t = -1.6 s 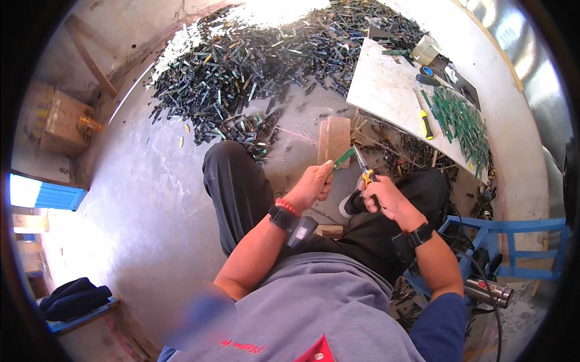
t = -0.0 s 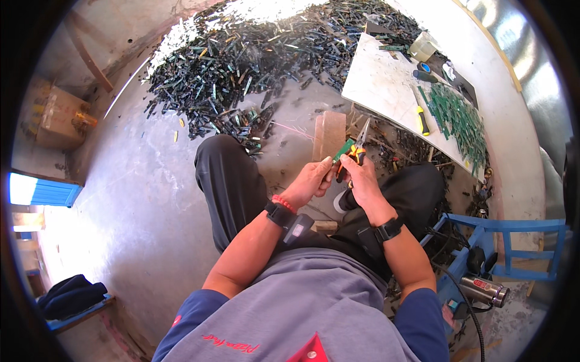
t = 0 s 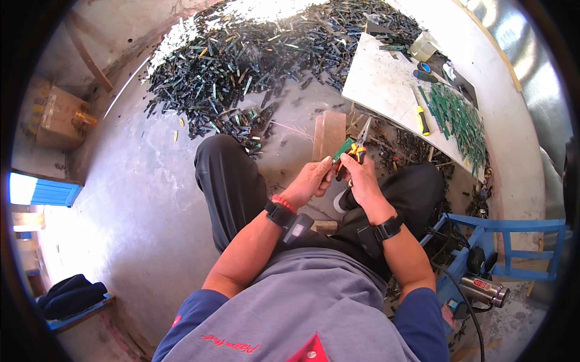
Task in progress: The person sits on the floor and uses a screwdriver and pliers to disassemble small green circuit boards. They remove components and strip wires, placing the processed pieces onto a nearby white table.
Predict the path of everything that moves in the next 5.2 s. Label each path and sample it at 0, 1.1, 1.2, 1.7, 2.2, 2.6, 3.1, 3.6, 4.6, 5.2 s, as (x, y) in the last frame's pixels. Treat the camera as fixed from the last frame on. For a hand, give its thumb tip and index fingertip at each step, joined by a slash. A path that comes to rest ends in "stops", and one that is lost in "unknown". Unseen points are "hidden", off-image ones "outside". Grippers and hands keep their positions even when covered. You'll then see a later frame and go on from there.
green circuit board strip: (343, 149) (331, 150) (331, 150) (329, 151) (330, 149) (336, 146) (350, 160) (338, 185) (318, 144) (336, 147)
orange-and-black needle-nose pliers: (358, 149) (358, 175) (357, 175) (351, 176) (340, 186) (341, 184) (360, 195) (370, 198) (345, 180) (364, 158)
left hand: (329, 157)/(326, 178) (324, 153)/(322, 173) (325, 153)/(322, 174) (325, 154)/(323, 175) (330, 156)/(326, 177) (335, 157)/(330, 176) (343, 172)/(332, 185) (339, 187)/(325, 185) (325, 158)/(325, 174) (336, 163)/(335, 182)
right hand: (345, 156)/(342, 159) (361, 190)/(365, 173) (360, 189)/(364, 171) (354, 188)/(360, 179) (336, 196)/(336, 200) (333, 198)/(334, 198) (359, 210)/(358, 211) (382, 209)/(384, 205) (340, 196)/(338, 197) (357, 171)/(353, 166)

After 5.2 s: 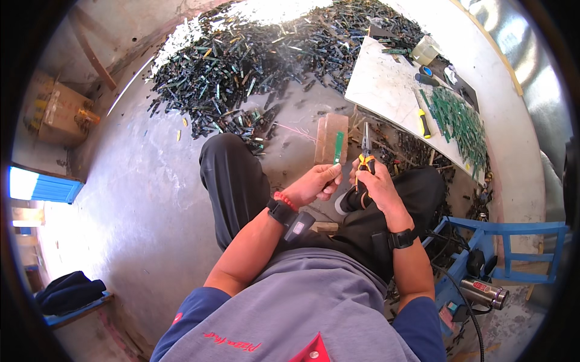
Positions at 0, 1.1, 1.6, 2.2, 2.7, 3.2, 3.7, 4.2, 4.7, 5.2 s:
green circuit board strip: (338, 148) (338, 147) (342, 145) (347, 146) (341, 148) (346, 148) (344, 149) (340, 151) (350, 151) (346, 150)
orange-and-black needle-nose pliers: (366, 160) (352, 192) (358, 196) (347, 192) (343, 193) (354, 186) (353, 184) (353, 183) (349, 189) (349, 193)
left hand: (338, 164)/(337, 183) (339, 163)/(339, 181) (337, 163)/(334, 185) (337, 162)/(333, 179) (331, 155)/(328, 177) (335, 156)/(331, 179) (338, 160)/(332, 181) (337, 161)/(330, 181) (333, 157)/(328, 180) (325, 151)/(326, 170)
right hand: (359, 172)/(355, 167) (350, 206)/(343, 202) (369, 214)/(351, 214) (343, 209)/(335, 203) (338, 208)/(332, 203) (350, 199)/(350, 192) (353, 198)/(359, 186) (354, 196)/(360, 186) (345, 207)/(337, 202) (347, 205)/(341, 199)

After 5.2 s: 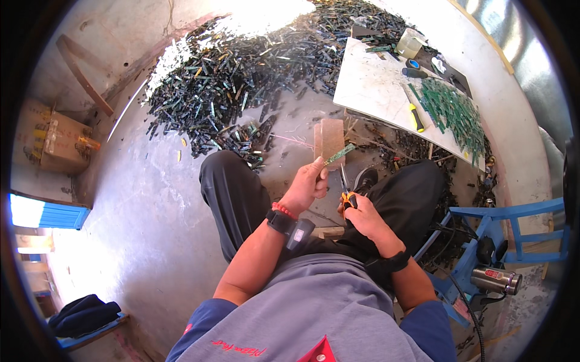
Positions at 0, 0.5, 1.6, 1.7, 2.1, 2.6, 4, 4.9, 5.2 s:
green circuit board strip: (340, 154) (341, 155) (351, 100) stops
orange-and-black needle-nose pliers: (348, 196) (361, 182) (396, 101) stops
pale green toothbrush: (423, 45) (423, 45) (423, 45) (423, 45) (423, 45) (421, 42) (400, 81) (386, 109) (386, 108)
left hand: (320, 158)/(322, 176) (321, 157)/(323, 176) (332, 105)/(335, 124) (330, 106)/(334, 124) (334, 103)/(337, 121) (338, 108)/(340, 125) (338, 106)/(341, 123) stops
right hand: (348, 209)/(342, 203) (358, 196)/(354, 190) (394, 110)/(406, 105) (397, 106)/(409, 100) (424, 48)/(441, 46) (430, 42)/(431, 44) (416, 95)/(415, 94) (397, 128)/(397, 129) (398, 126)/(398, 128)

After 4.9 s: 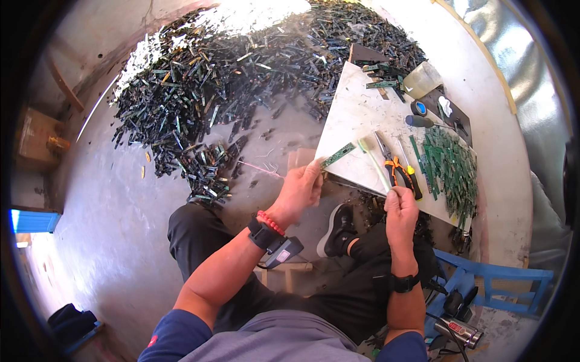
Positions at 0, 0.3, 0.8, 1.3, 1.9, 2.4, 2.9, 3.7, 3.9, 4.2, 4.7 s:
pale green toothbrush: (377, 167) (377, 167) (359, 171) (353, 183) (380, 181) (381, 177) (369, 179) (364, 179) stops
left hand: (317, 158)/(317, 184) (316, 158)/(315, 185) (315, 159)/(313, 181) (314, 163)/(310, 179) (320, 170)/(317, 182) stops
right hand: (385, 194)/(385, 193) (387, 193)/(386, 192) (377, 196)/(376, 197) (375, 201)/(373, 202) (396, 201)/(392, 202) (392, 199)/(390, 200) (382, 200)/(382, 201) (374, 203)/(374, 207) stops

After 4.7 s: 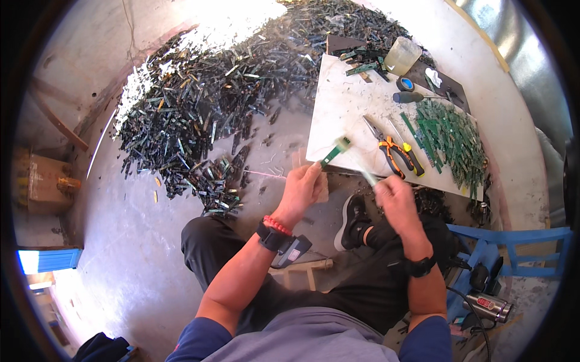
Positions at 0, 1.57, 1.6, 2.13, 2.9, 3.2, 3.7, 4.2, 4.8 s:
green circuit board strip: (334, 152) (343, 155) (345, 158) (345, 170) (312, 146) (315, 149) (317, 150) (319, 149) (324, 151)
pale green toothbrush: (362, 167) (350, 143) (348, 140) (336, 147) (371, 139) (346, 163) (337, 173) (335, 176) (358, 156)
left hand: (318, 164)/(318, 181) (317, 164)/(317, 181) (320, 166)/(321, 184) (331, 176)/(328, 196) (287, 148)/(297, 166) (293, 149)/(302, 168) (295, 150)/(305, 171) (297, 151)/(306, 173) (303, 155)/(308, 178)
right hand: (376, 184)/(378, 189) (356, 165)/(349, 166) (354, 164)/(348, 164) (355, 169)/(352, 171) (383, 164)/(380, 168) (363, 182)/(364, 184) (350, 191)/(352, 193) (352, 191)/(354, 192) (363, 181)/(363, 186)

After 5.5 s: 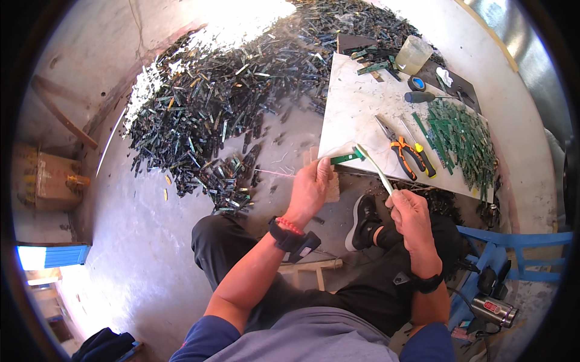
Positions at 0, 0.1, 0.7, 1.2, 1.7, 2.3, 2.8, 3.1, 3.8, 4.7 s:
pale green toothbrush: (378, 171) (374, 178) (372, 174) (387, 166) (390, 159) (359, 175) (362, 172) (361, 170) (385, 159) (442, 52)
left hand: (328, 158)/(328, 179) (327, 158)/(327, 177) (315, 153)/(327, 175) (318, 155)/(324, 174) (327, 162)/(328, 177) (330, 166)/(330, 176) (329, 166)/(330, 175) (329, 165)/(331, 173) (329, 166)/(330, 175) (334, 168)/(332, 181)
right hand: (395, 191)/(389, 207) (395, 195)/(390, 211) (387, 192)/(387, 204) (399, 186)/(396, 195) (403, 182)/(401, 185) (383, 186)/(387, 186) (385, 184)/(386, 184) (385, 183)/(389, 184) (392, 178)/(392, 183) (454, 61)/(452, 63)

